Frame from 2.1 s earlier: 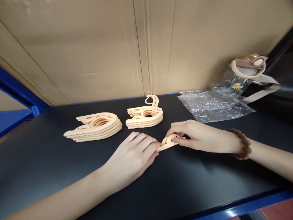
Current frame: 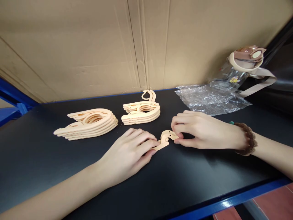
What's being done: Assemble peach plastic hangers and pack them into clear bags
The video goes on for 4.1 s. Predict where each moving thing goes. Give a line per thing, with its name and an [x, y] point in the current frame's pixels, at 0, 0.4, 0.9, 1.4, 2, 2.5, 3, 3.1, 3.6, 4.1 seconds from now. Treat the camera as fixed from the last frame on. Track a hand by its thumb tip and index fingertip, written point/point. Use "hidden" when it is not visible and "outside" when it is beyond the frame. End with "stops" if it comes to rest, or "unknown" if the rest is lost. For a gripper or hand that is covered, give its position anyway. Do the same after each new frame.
peach plastic hanger hook: [146, 94] [146, 94] [146, 94] [146, 94] [157, 101] [167, 108] [169, 133] [167, 142] [169, 152] [170, 152]
left hand: [154, 149]/[160, 148] [152, 146]/[159, 144] [155, 152]/[165, 142] [155, 152]/[160, 139] [154, 151]/[158, 141] [154, 154]/[163, 141] [155, 154]/[164, 141] [156, 153]/[164, 142] [154, 149]/[159, 142] [152, 144]/[155, 144]
right hand: [176, 140]/[185, 141] [174, 140]/[180, 140] [173, 127]/[177, 128] [160, 95]/[160, 93] [141, 96]/[147, 91] [169, 108]/[171, 104] [180, 133]/[178, 133] [181, 139]/[178, 141] [174, 135]/[170, 137] [167, 132]/[168, 130]

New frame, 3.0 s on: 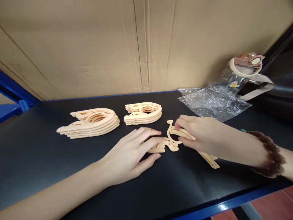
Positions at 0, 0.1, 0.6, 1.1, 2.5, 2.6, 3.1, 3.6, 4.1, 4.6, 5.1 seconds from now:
peach plastic hanger hook: [170, 134] [168, 143] [172, 153] [172, 153] [177, 109] [177, 110] [175, 113] [176, 112] [176, 115] [176, 115] [174, 118]
peach curved hanger arm: hidden hidden hidden hidden [180, 140] [180, 140] [178, 152] [144, 158] [133, 159] [151, 152] [142, 142]
left hand: [158, 154]/[166, 142] [158, 154]/[166, 142] [156, 150]/[161, 143] [154, 144]/[157, 145] [159, 149]/[163, 135] [156, 145]/[159, 135] [153, 138]/[152, 141] [145, 124]/[147, 126] [151, 128]/[156, 139] [159, 153]/[140, 158] [155, 147]/[156, 153]
right hand: [182, 134]/[180, 135] [183, 141]/[179, 142] [176, 137]/[172, 138] [169, 133]/[170, 131] [175, 115]/[180, 126] [174, 116]/[180, 127] [172, 119]/[180, 130] [172, 121]/[172, 127] [173, 125]/[172, 122] [173, 126]/[169, 121] [172, 131]/[165, 125]

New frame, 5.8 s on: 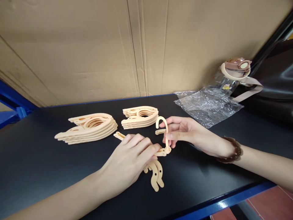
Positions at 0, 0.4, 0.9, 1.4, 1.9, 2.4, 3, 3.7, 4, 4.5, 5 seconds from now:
peach plastic hanger hook: [165, 123] [168, 121] [170, 119] [169, 119] [173, 120] [146, 112] [144, 117] [153, 125] [153, 126] [153, 125] [152, 121]
peach curved hanger arm: [140, 146] [137, 143] [135, 145] [134, 145] [132, 143] [140, 147] [125, 165] [129, 173] [126, 176] [131, 170] [137, 160]
peach curved hanger arm: [161, 131] [161, 131] [161, 131] [161, 131] [161, 131] [168, 131] [166, 143] [166, 147] [165, 151] stops
left hand: [155, 153]/[158, 150] [154, 150]/[155, 148] [152, 151]/[156, 144] [152, 150]/[156, 141] [149, 146]/[154, 140] [147, 144]/[149, 135] [149, 134]/[149, 147] [154, 144]/[158, 155] [156, 147]/[160, 149] [155, 149]/[159, 151] [153, 149]/[159, 156]
right hand: [165, 136]/[159, 129] [164, 135]/[166, 129] [164, 133]/[171, 129] [163, 131]/[169, 129] [163, 136]/[169, 133] [170, 130]/[170, 133] [168, 142]/[169, 149] [165, 152]/[170, 149] [166, 156]/[172, 152] [166, 158]/[169, 156] [165, 158]/[166, 161]

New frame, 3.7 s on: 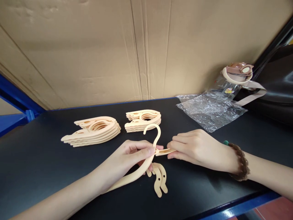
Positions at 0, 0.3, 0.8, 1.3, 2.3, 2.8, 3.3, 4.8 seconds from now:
peach plastic hanger hook: [157, 129] [157, 130] [157, 129] [156, 125] [164, 136] [162, 135] [169, 126] hidden
peach curved hanger arm: [134, 176] [131, 179] [136, 174] [141, 164] [120, 162] [124, 160] [167, 161] [177, 146]
peach curved hanger arm: [169, 151] [169, 155] [168, 158] [168, 157] [170, 150] [168, 144] [172, 122] [168, 134]
left hand: [158, 148]/[162, 159] [160, 151]/[164, 152] [159, 153]/[163, 155] [157, 152]/[163, 160] [157, 162]/[151, 167] [161, 170]/[160, 163] [161, 166]/[161, 158] [159, 172]/[166, 172]
right hand: [169, 156]/[174, 153] [170, 160]/[176, 156] [170, 162]/[172, 160] [169, 162]/[170, 165] [168, 161]/[171, 141] [173, 158]/[167, 155] [176, 133]/[175, 137] [174, 146]/[171, 144]

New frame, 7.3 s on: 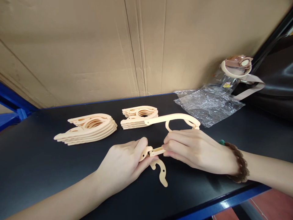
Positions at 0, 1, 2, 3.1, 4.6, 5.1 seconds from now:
peach plastic hanger hook: [168, 125] [168, 127] [166, 130] [164, 131] [175, 109] [169, 117]
peach curved hanger arm: [162, 150] [160, 152] [166, 153] [167, 161] [177, 158] [177, 165]
peach curved hanger arm: [174, 117] [173, 118] [172, 124] [169, 124] [179, 103] [176, 112]
peach notched hanger end piece: [145, 153] [148, 155] [147, 153] [148, 159] [159, 141] [158, 151]
left hand: [158, 157]/[143, 157] [158, 159]/[142, 156] [156, 157]/[143, 155] [158, 168]/[144, 165] [149, 172]/[160, 168] [163, 188]/[162, 175]
right hand: [166, 152]/[171, 155] [166, 155]/[170, 158] [166, 157]/[169, 157] [169, 167]/[170, 166] [181, 113]/[183, 115] [174, 119]/[171, 120]

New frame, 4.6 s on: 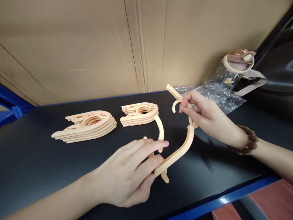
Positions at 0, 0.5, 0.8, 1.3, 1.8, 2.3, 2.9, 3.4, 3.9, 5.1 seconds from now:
peach plastic hanger hook: [176, 104] [170, 113] [168, 116] [167, 117] [160, 123] [164, 125] [160, 137] [149, 142] [152, 150] hidden
peach curved hanger arm: [179, 154] [179, 162] [178, 162] [156, 154] [158, 163] [157, 147] [151, 154] [136, 129] [148, 137] [157, 136]
peach curved hanger arm: [180, 98] [177, 108] [175, 112] [174, 114] [179, 113] [182, 117] [172, 139] [159, 157] [154, 157] [153, 158]
peach notched hanger end piece: [160, 137] [159, 147] [163, 151] [137, 144] [144, 165] [143, 136] [155, 128] [145, 126] [156, 142] [155, 141]
peach notched hanger end piece: [164, 175] [164, 175] [164, 175] [164, 175] [164, 175] [164, 175] [164, 175] [167, 163] [182, 152] [174, 145]
left hand: [150, 169]/[161, 165] [164, 184]/[164, 171] [159, 185]/[167, 177] [146, 144]/[151, 139] [161, 171]/[163, 162] [155, 154]/[153, 139] [155, 144]/[160, 140] [146, 136]/[142, 140] [142, 141]/[149, 140] [151, 159]/[151, 161]
right hand: [182, 109]/[185, 110] [175, 115]/[172, 116] [175, 116]/[170, 119] [174, 123]/[171, 124] [176, 119]/[176, 119] [177, 109]/[174, 114] [173, 163]/[163, 149] [176, 164]/[175, 177] [181, 155]/[178, 160] [172, 160]/[170, 149]

